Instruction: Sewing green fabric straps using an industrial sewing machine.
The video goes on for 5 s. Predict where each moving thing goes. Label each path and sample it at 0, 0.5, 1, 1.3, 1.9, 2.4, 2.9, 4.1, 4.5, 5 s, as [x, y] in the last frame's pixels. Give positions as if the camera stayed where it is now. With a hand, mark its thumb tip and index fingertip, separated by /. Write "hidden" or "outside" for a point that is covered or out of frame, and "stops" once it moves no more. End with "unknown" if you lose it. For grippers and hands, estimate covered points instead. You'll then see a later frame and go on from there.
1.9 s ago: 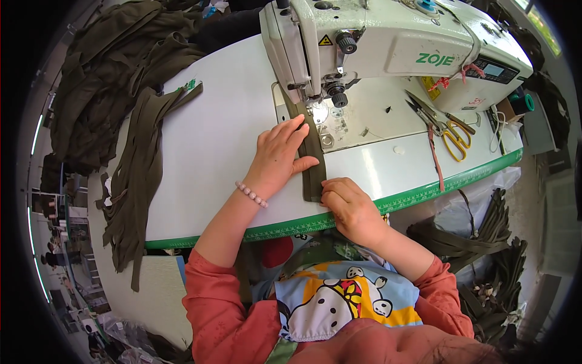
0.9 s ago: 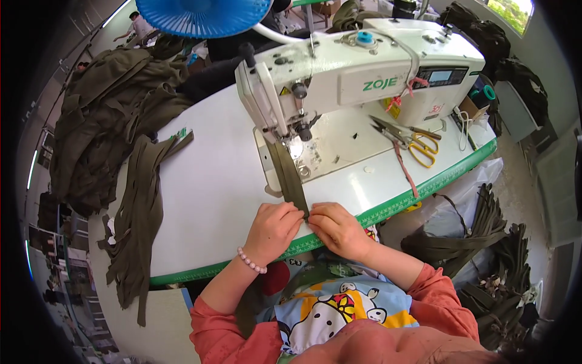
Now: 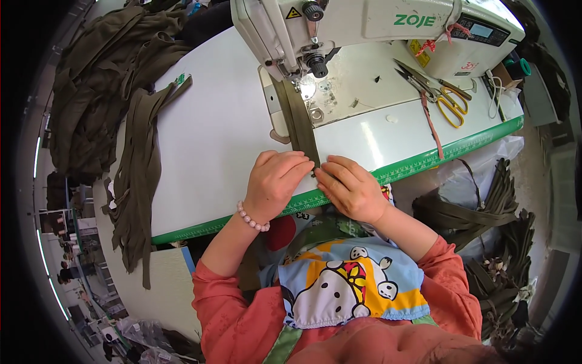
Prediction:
olive green fabric strap: [293, 104] [291, 101] [282, 84] [283, 85] [286, 86] [285, 86] [284, 86] [284, 83] [279, 77] [276, 77]
left hand: [302, 171]/[308, 164] [305, 169]/[311, 163] [311, 172]/[313, 165] [312, 173]/[316, 164] [311, 175]/[318, 165] [310, 174]/[316, 166] [310, 176]/[316, 167] [307, 165]/[315, 154] [304, 151]/[311, 139] [307, 148]/[311, 140]
right hand: [323, 185]/[320, 172] [324, 183]/[320, 171] [343, 158]/[327, 148] [339, 113]/[317, 107] [335, 112]/[309, 107] [334, 112]/[307, 106] [332, 114]/[308, 103] [329, 118]/[306, 109] [326, 113]/[303, 101] [322, 119]/[306, 111]

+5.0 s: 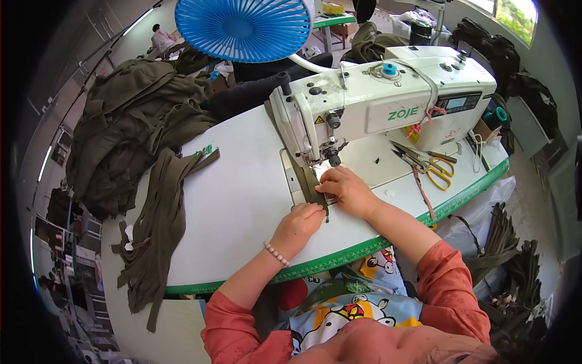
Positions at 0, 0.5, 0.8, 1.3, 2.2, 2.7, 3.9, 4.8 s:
olive green fabric strap: [295, 160] [294, 162] [292, 159] [294, 158] [293, 156] [292, 156] [292, 155] [287, 142]
right hand: [331, 196]/[318, 189] [329, 195]/[317, 188] [331, 194]/[314, 183] [332, 197]/[318, 190] [341, 204]/[329, 206] [330, 212]/[324, 207] [330, 210]/[325, 205] [342, 186]/[322, 181]

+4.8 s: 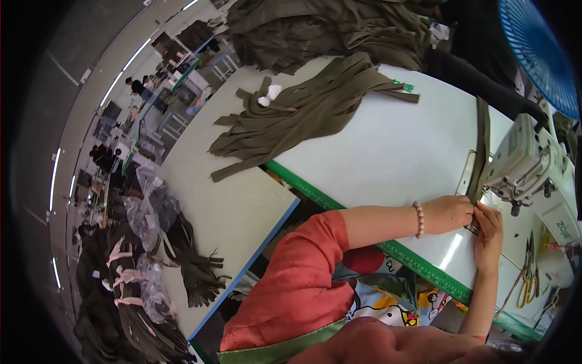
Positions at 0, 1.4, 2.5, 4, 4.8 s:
left hand: [459, 223]/[461, 221] [477, 222]/[475, 221] [453, 224]/[461, 221] [459, 214]/[465, 213] [465, 203]/[470, 201]
right hand: [483, 228]/[477, 210] [489, 218]/[484, 205] [485, 228]/[484, 213] [478, 226]/[475, 206] [475, 229]/[472, 208]

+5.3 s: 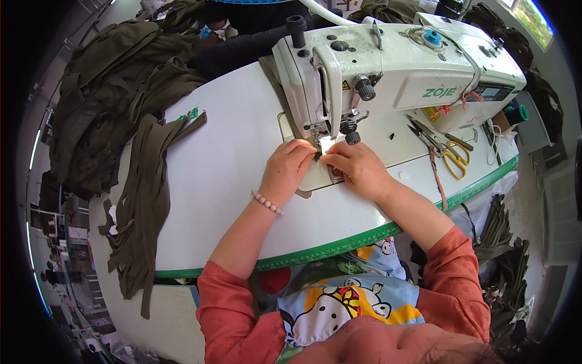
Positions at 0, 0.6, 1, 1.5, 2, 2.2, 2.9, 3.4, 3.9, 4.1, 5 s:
olive green fabric strap: [282, 98] [282, 98] [283, 98] [282, 98] [283, 98] [281, 97] [279, 91] [278, 95] [280, 94] [279, 93] [266, 148]
left hand: [309, 156]/[312, 152] [311, 158]/[314, 152] [311, 161]/[316, 154] [309, 163]/[315, 156] [310, 162]/[314, 156] [309, 158]/[312, 153] [308, 153]/[312, 148] [302, 148]/[308, 141] [304, 149]/[307, 142] [303, 145]/[302, 137] [270, 225]/[270, 224]
right hand: [343, 171]/[322, 158] [338, 172]/[319, 158] [342, 171]/[324, 159] [344, 167]/[323, 152] [342, 166]/[323, 152] [342, 166]/[322, 150] [343, 164]/[326, 148] [337, 163]/[325, 150] [339, 164]/[327, 151] [340, 163]/[329, 152] [339, 150]/[331, 145]

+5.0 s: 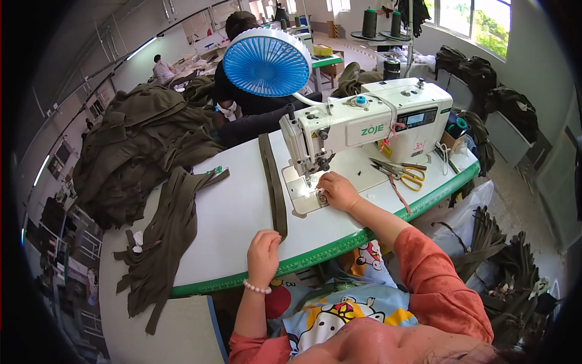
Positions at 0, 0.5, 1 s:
olive green fabric strap: [274, 184] [293, 212] [305, 242]
left hand: [277, 238]/[277, 238] [302, 294]/[303, 292] [300, 268]/[313, 266]
right hand: [324, 192]/[318, 188] [322, 246]/[305, 241] [336, 285]/[318, 284]

